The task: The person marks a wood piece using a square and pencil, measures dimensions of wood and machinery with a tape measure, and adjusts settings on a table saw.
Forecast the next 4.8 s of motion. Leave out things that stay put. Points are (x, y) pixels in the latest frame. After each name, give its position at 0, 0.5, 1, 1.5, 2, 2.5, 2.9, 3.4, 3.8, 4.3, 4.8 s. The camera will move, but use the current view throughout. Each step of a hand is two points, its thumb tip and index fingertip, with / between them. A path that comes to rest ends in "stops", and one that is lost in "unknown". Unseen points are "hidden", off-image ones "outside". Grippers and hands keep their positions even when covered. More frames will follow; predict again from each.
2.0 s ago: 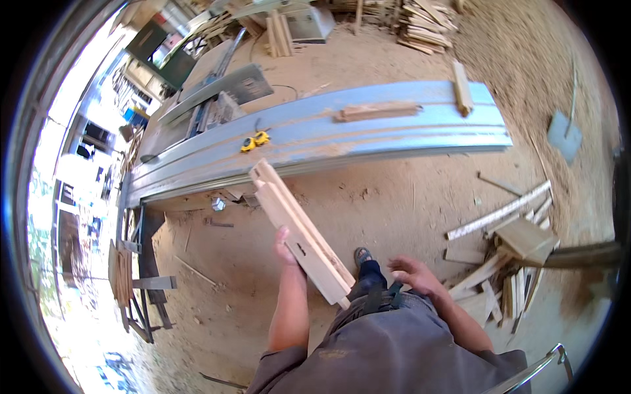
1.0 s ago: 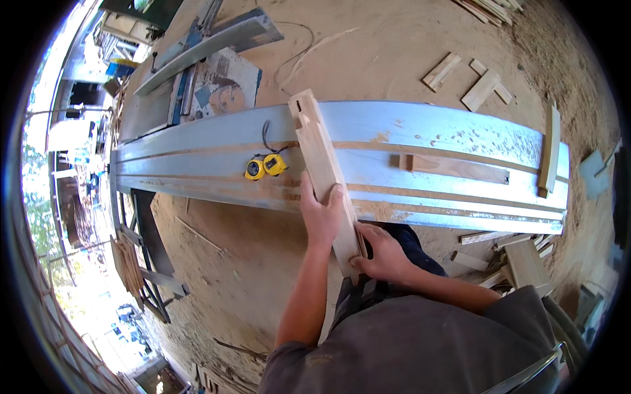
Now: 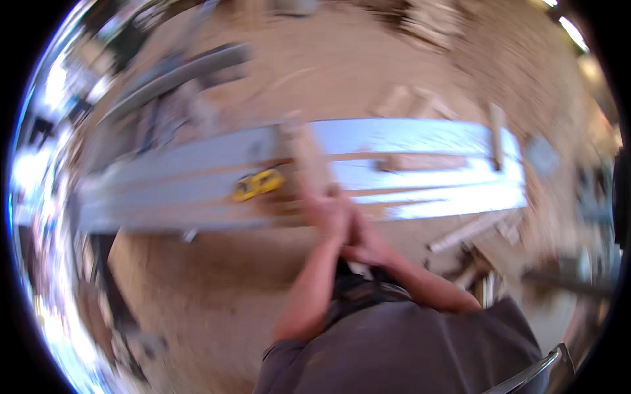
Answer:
stack of long mortised wood pieces: (314, 177) (326, 196) (331, 197) hidden hidden hidden hidden hidden hidden hidden hidden
left hand: (337, 189)/(299, 176) (321, 179)/(286, 164) (369, 195)/(337, 174) (415, 285)/(417, 258) (432, 327)/(440, 310) (447, 333)/(450, 327) (486, 340)/(486, 335) (544, 341)/(545, 334) (528, 333)/(527, 330) (564, 324)/(564, 317) (561, 325)/(560, 322)
right hand: (338, 248)/(343, 204) (360, 290)/(364, 253) (386, 306)/(386, 294) (344, 378)/(341, 377) (359, 374)/(357, 371) outside outside (464, 392)/(462, 391) (497, 388)/(495, 387) (512, 379)/(511, 379) (524, 373)/(523, 373)

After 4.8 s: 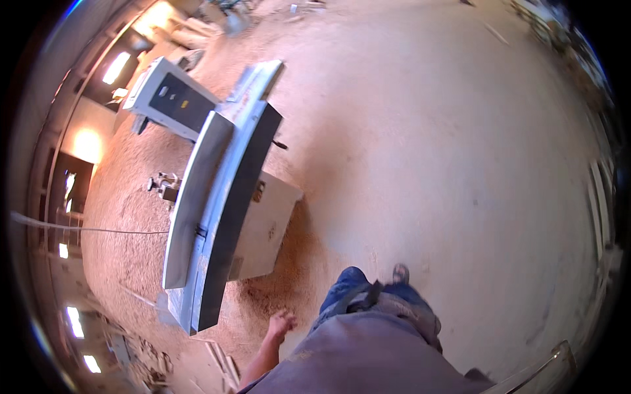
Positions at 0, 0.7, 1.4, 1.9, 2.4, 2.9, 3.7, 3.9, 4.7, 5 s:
metal try square: hidden (238, 75) (255, 78) (255, 156) (266, 263) outside outside outside outside outside
left hand: (292, 316)/(290, 310) (278, 148)/(270, 151) (365, 170)/(363, 183) (417, 209)/(422, 218) (430, 329)/(433, 336) (440, 306)/(443, 302) outside outside outside outside
right hand: (460, 328)/(456, 331) (407, 129)/(410, 134) (262, 86)/(260, 83) (309, 100)/(306, 97) (272, 258)/(272, 255) outside outside outside outside outside

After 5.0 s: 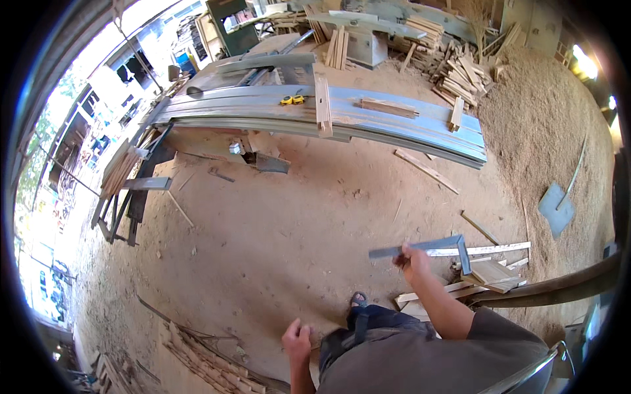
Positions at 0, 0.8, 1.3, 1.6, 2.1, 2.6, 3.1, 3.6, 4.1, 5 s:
metal try square: (429, 246) (404, 140) (380, 119) (381, 118) (378, 119) (372, 115) stops
left hand: (305, 327)/(301, 321) (333, 119)/(316, 117) (338, 126)/(321, 120) (339, 127)/(322, 120) (335, 128)/(321, 121) (333, 123)/(319, 119) (326, 123)/(315, 123) (327, 119)/(318, 121) stops
right hand: (404, 245)/(405, 245) (390, 138)/(390, 140) (370, 119)/(371, 121) (372, 120)/(373, 122) (368, 120)/(370, 123) (361, 116)/(361, 118) stops

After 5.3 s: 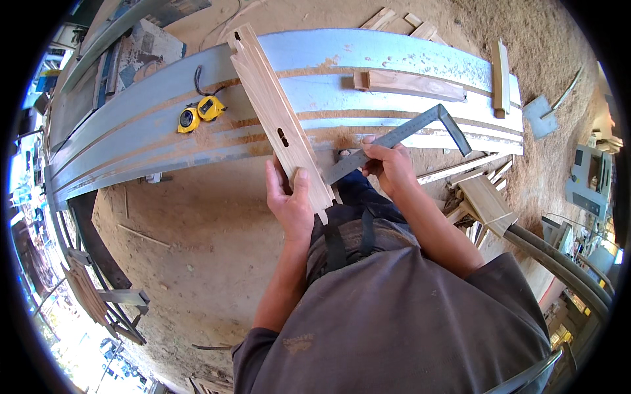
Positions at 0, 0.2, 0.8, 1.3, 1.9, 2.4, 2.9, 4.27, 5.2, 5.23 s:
metal try square: (396, 136) (400, 145) (401, 151) (399, 155) (398, 155) (402, 157) (403, 160) (412, 137) (351, 42) (350, 42)
left hand: (301, 169)/(276, 155) (300, 170)/(276, 156) (306, 211)/(292, 195) (308, 210)/(294, 194) (308, 210)/(293, 194) (308, 209)/(294, 194) (308, 210)/(294, 195) (298, 179)/(274, 159) (278, 105)/(242, 98) (278, 105)/(242, 98)
right hand: (367, 145)/(367, 142) (370, 155)/(370, 151) (372, 159)/(371, 155) (374, 159)/(372, 157) (372, 158)/(371, 157) (375, 161)/(372, 161) (376, 164)/(373, 164) (380, 139)/(379, 137) (313, 49)/(315, 48) (313, 48)/(315, 48)

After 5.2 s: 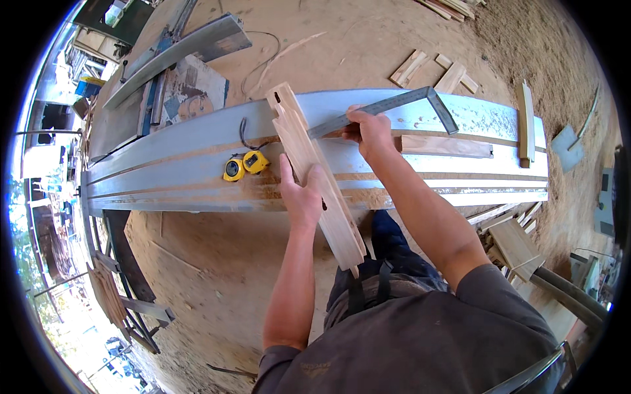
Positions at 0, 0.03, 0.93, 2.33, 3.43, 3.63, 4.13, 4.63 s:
stack of long mortised wood pieces: (314, 175) (313, 176) (315, 172) (316, 174) (324, 161) stops
metal try square: (385, 104) (384, 105) (389, 110) (369, 134) (389, 129) stops
left hand: (317, 167)/(285, 154) (318, 167)/(285, 155) (321, 169)/(291, 156) (316, 167)/(289, 154) (274, 277)/(271, 265) (244, 307)/(241, 301) (241, 287)/(241, 282) (150, 227)/(147, 223)
right hand: (350, 111)/(351, 110) (350, 111)/(351, 110) (354, 114)/(354, 113) (381, 174)/(382, 170) (312, 223)/(304, 200) (263, 242)/(250, 223) (206, 233)/(199, 222) (173, 190)/(169, 182)

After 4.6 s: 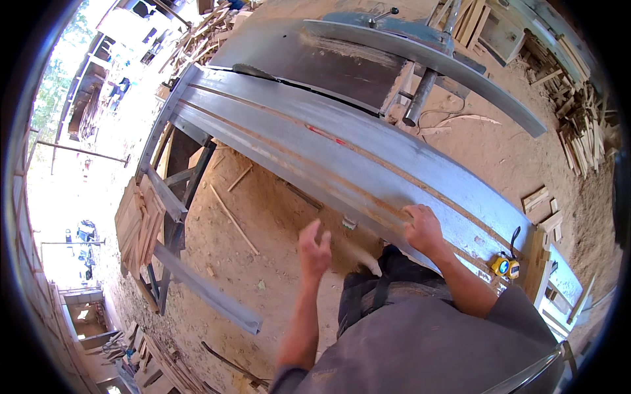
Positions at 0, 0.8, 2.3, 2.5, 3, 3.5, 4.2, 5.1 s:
red pencil: (326, 135) (326, 135) (343, 172) (377, 222) (435, 352) (452, 366) (498, 373) (531, 374)
short brown wood piece with tenon: (555, 293) (555, 293) (555, 293) (555, 293) (555, 293) (555, 293) (555, 293) (575, 284)
left hand: (324, 236)/(315, 225) (320, 143)/(318, 127) (336, 191)/(341, 175) (356, 235)/(361, 224) (404, 301)/(412, 293) (454, 283)/(461, 276) (549, 282)/(557, 269) (557, 284)/(566, 261)
right hand: (406, 225)/(404, 211) (411, 213)/(410, 208) (339, 179)/(342, 180) (366, 227)/(368, 227) (436, 349)/(433, 351) (454, 361)/(454, 362) (502, 366)/(503, 364) (532, 374)/(534, 365)

